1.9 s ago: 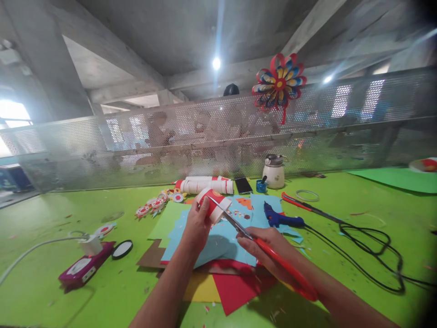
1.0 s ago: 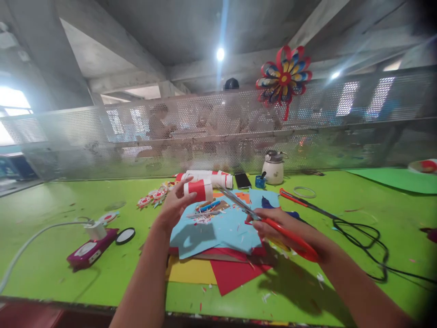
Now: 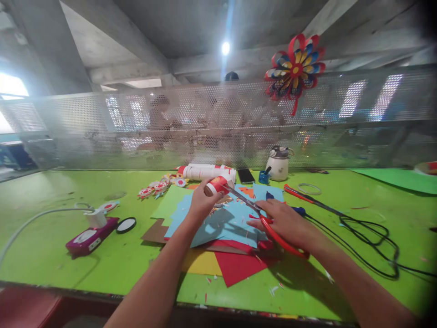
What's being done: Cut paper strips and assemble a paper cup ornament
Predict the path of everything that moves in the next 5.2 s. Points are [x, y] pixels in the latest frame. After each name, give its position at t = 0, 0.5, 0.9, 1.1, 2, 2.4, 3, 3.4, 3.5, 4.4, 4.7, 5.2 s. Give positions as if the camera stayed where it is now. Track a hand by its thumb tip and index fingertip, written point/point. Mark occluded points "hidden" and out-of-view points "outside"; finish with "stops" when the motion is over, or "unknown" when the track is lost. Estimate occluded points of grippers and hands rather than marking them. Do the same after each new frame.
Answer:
red-handled scissors: [265, 221] [259, 219] [254, 224] [252, 225] [252, 224] [250, 223] [253, 224] stops
left hand: [224, 193]/[217, 179] [223, 188]/[210, 172] [222, 190]/[210, 177] [220, 193]/[210, 178] [221, 194]/[211, 182] [218, 194]/[208, 181] [218, 194]/[211, 177] [217, 194]/[209, 174] [217, 193]/[209, 174] [217, 195]/[212, 179] [217, 194]/[211, 180] [222, 203]/[222, 189]
right hand: [250, 222]/[252, 210] [244, 221]/[248, 207] [239, 222]/[243, 208] [238, 223]/[241, 208] [238, 225]/[242, 206] [237, 223]/[241, 205] [239, 228]/[245, 210] [239, 226]/[246, 209] [239, 225]/[247, 207] [240, 228]/[246, 207] stops

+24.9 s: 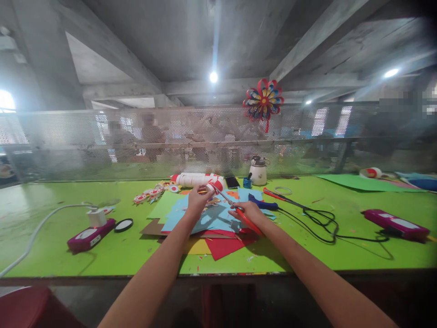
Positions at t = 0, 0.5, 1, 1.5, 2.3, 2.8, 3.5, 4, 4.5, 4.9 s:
red-handled scissors: [239, 211] [239, 212] [239, 211] [239, 212] [239, 216] [244, 213] [245, 219] stops
red and white paper cup: [213, 186] [213, 186] [216, 185] [216, 188] [195, 184] [199, 189] [192, 185] [192, 187] [191, 187] [204, 188]
red and white paper cup rim section: hidden hidden hidden hidden [214, 203] [214, 203] [214, 203] [214, 203] [215, 186] [218, 180]
left hand: [215, 190]/[209, 187] [215, 192]/[209, 186] [215, 193]/[209, 187] [217, 194]/[211, 187] [199, 183]/[196, 182] [196, 183]/[199, 185] [188, 181]/[191, 180] [185, 181]/[194, 185] [185, 182]/[193, 186] [203, 185]/[204, 185]
right hand: [231, 212]/[231, 211] [232, 213]/[231, 210] [233, 212]/[231, 209] [233, 212]/[231, 208] [233, 215]/[235, 212] [238, 208]/[239, 204] [242, 213]/[245, 210] [231, 204]/[235, 201] [219, 193]/[220, 190] [219, 190]/[220, 187]

